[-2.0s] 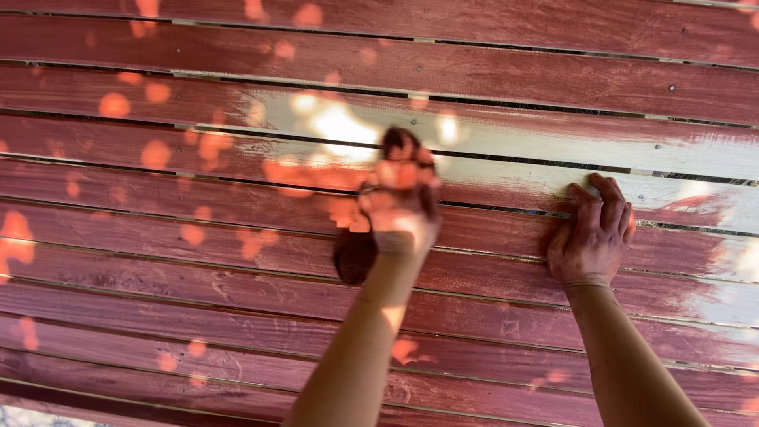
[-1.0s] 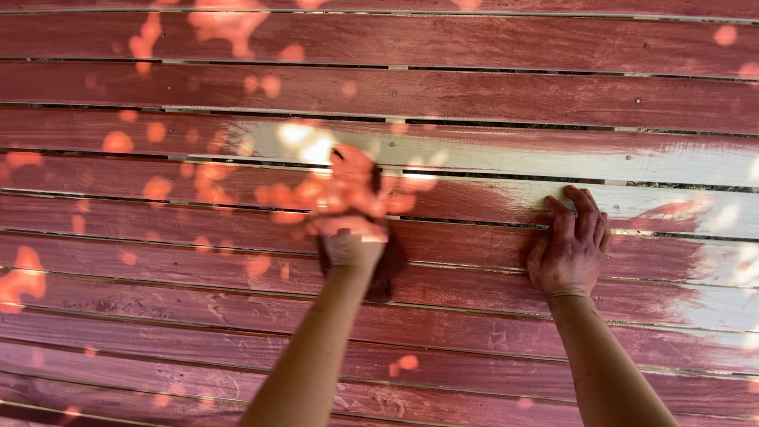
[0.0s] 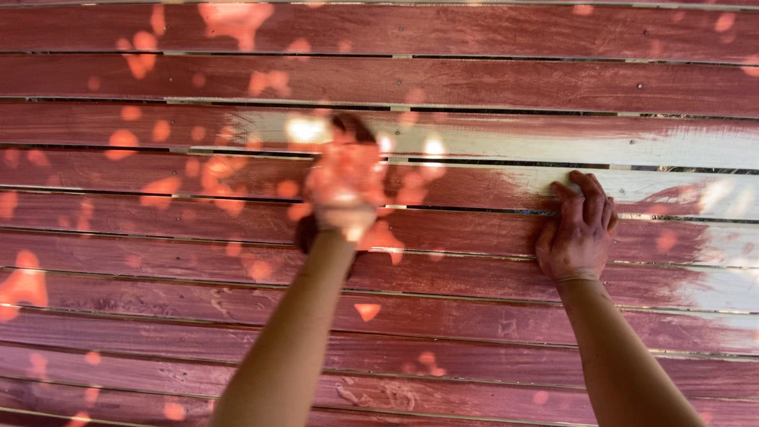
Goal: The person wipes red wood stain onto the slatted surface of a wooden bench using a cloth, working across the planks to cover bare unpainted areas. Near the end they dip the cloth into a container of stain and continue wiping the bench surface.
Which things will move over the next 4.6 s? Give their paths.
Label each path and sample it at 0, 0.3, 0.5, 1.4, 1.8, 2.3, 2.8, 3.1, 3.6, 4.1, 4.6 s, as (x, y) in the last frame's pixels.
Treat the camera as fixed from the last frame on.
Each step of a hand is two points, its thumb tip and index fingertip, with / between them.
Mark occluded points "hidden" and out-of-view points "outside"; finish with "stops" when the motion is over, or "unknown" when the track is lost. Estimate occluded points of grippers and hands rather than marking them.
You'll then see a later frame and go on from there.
red-stained cloth: (338, 190) (432, 194) (392, 206) (379, 187) (235, 178) (370, 164) (254, 168) (378, 163) (418, 196) (410, 168) (468, 156)
left hand: (373, 164)/(352, 138) (462, 193)/(455, 159) (398, 190)/(394, 164) (395, 172)/(380, 155) (232, 134)/(207, 121) (384, 153)/(375, 123) (268, 146)/(247, 126) (417, 160)/(400, 168) (370, 167)/(416, 177) (318, 168)/(296, 153) (390, 191)/(379, 159)
right hand: (557, 214)/(557, 186) (563, 214)/(563, 187) (492, 169)/(486, 151) (452, 189)/(456, 147) (445, 189)/(456, 146) (454, 193)/(460, 154) (442, 193)/(451, 155) (441, 188)/(448, 149) (470, 207)/(449, 155) (332, 177)/(368, 124) (407, 175)/(423, 122)

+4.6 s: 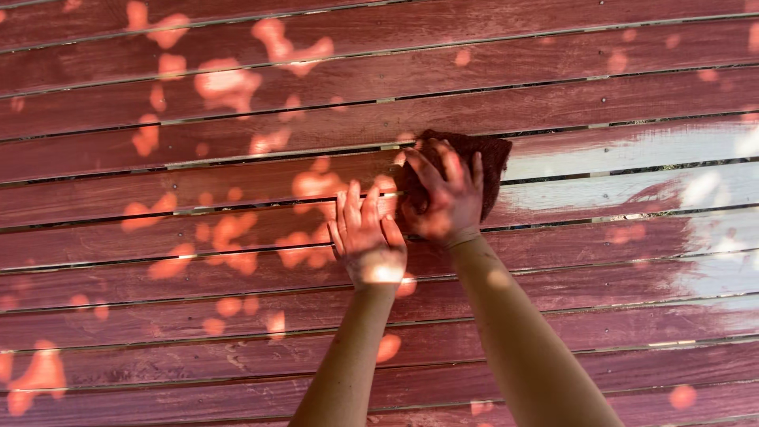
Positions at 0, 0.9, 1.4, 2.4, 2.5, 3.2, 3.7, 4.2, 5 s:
red-stained cloth: (457, 176) (572, 166) (662, 167) (715, 178) (697, 169) (510, 139) outside (661, 177) outside
left hand: (388, 218)/(374, 189) (439, 247)/(413, 207) (433, 250)/(405, 206) (443, 249)/(409, 204) (446, 250)/(410, 205) (428, 244)/(397, 201) (417, 228)/(398, 195) (534, 235)/(523, 200) (571, 211)/(552, 172)
right hand: (403, 200)/(411, 150) (521, 190)/(561, 136) (636, 190)/(675, 141) (682, 175)/(709, 162) (650, 176)/(681, 160) (492, 176)/(494, 137) (725, 159)/outside (641, 224)/(654, 174) (716, 167)/(741, 124)

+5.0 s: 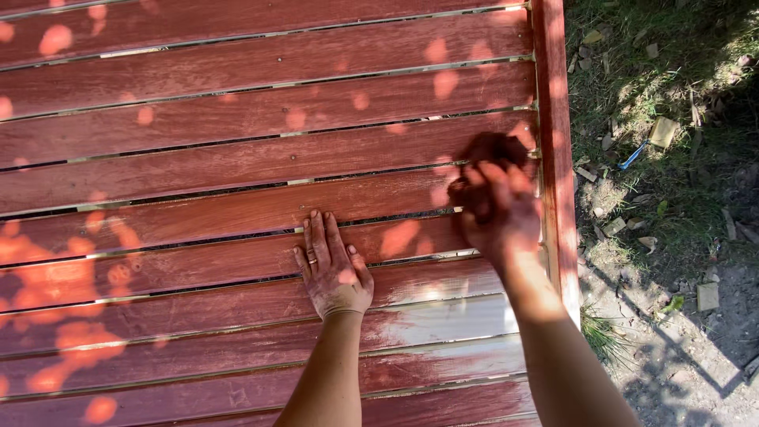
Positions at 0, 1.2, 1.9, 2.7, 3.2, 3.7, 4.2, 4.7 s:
red-stained cloth: (492, 172) (348, 177) (347, 179) (507, 154) (512, 279) (514, 248) (348, 275) (486, 251)
left hand: (348, 248)/(325, 211) (349, 250)/(313, 220) (349, 252)/(309, 223) (344, 252)/(306, 228) (342, 248)/(304, 222) (340, 243)/(304, 216) (289, 261)/(271, 229) (278, 319)/(258, 291)
right hand: (470, 204)/(469, 165) (352, 233)/(339, 192) (353, 237)/(337, 196) (481, 179)/(505, 137) (491, 308)/(509, 274) (490, 276)/(505, 244) (320, 309)/(313, 270) (458, 256)/(478, 227)

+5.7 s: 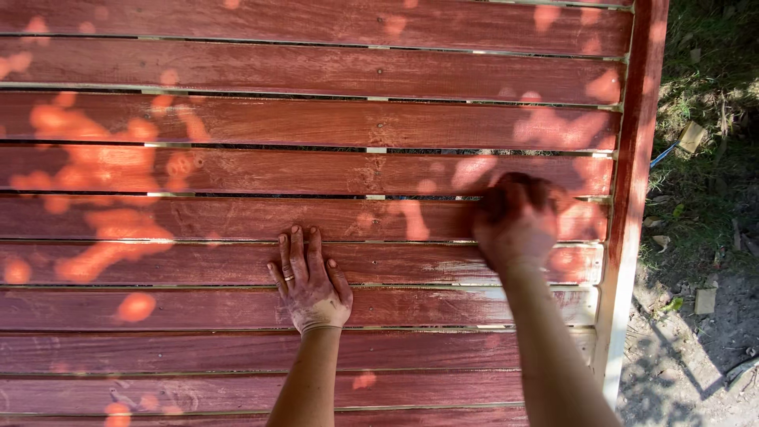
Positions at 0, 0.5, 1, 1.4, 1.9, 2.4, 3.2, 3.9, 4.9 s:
red-stained cloth: (519, 202) (396, 169) (481, 249) (488, 257) (409, 256) (560, 289) (548, 305) (567, 318) (363, 338)
left hand: (327, 266)/(312, 228) (320, 264)/(289, 227) (326, 263)/(298, 228) (323, 261)/(294, 228) (323, 261)/(293, 228) (322, 267)/(290, 230) (321, 265)/(290, 231) (314, 261)/(284, 228) (314, 258)/(286, 226)
right hand: (491, 192)/(506, 176) (368, 202)/(374, 162) (446, 246)/(464, 232) (463, 275)/(469, 248) (373, 268)/(380, 237) (543, 291)/(576, 281) (523, 304)/(537, 292) (543, 320)/(562, 309) (324, 357)/(338, 327)

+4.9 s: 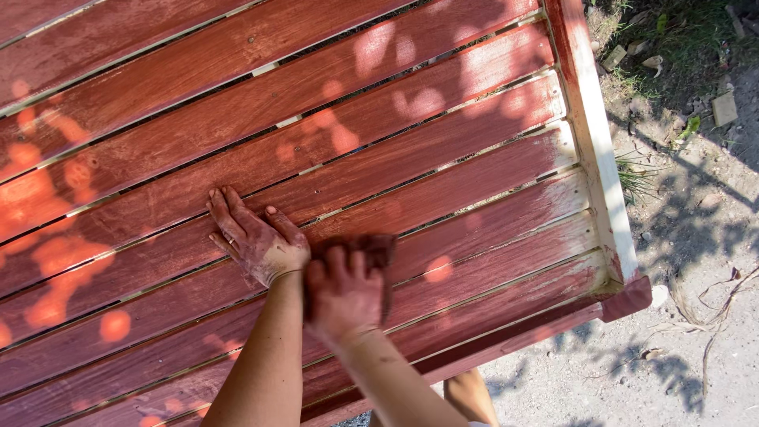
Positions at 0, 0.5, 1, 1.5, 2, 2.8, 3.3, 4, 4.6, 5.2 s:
red-stained cloth: (353, 267) (557, 194) (420, 277) (417, 288) (549, 235) (537, 278) (529, 273) (475, 298) (479, 311) (457, 326)
left hand: (266, 207)/(222, 186) (260, 205)/(216, 185) (250, 204)/(205, 184) (391, 198)/(385, 160) (440, 209)/(436, 174) (447, 224)/(443, 186) (440, 224)/(438, 187) (433, 230)/(428, 193) stops
right hand: (321, 298)/(323, 266) (539, 200)/(555, 179) (408, 308)/(400, 284) (391, 314)/(395, 295) (525, 252)/(541, 228) (510, 276)/(560, 264) (507, 262)/(555, 259) (457, 290)/(510, 289) (448, 296)/(509, 295) (430, 307)/(499, 320)

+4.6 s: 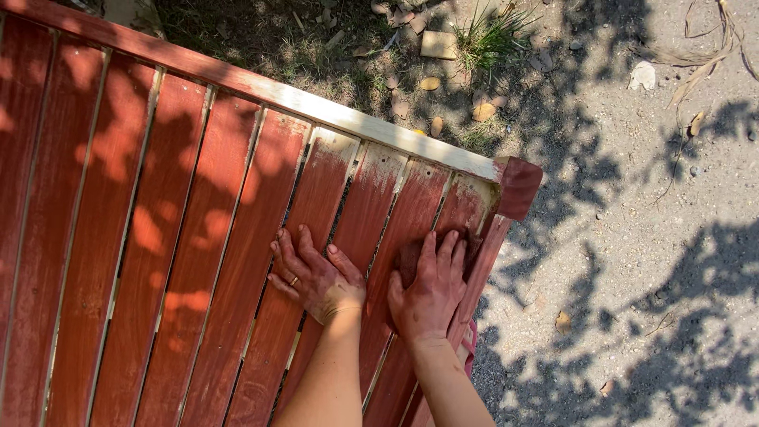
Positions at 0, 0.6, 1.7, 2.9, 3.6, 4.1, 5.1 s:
red-stained cloth: (427, 263) (418, 292) (325, 80) (404, 124) outside (168, 34) (82, 17)
left hand: (330, 247)/(300, 226) (330, 246)/(301, 225) (354, 236)/(325, 213) (235, 147)/(188, 142) (257, 139)/(215, 137) (253, 135)/(213, 135) (277, 173)/(239, 171)
right hand: (397, 274)/(434, 230) (390, 296)/(443, 258) (318, 87)/(306, 51) (404, 138)/(380, 104) outside (197, 82)/(128, 24) (118, 55)/(43, 0)

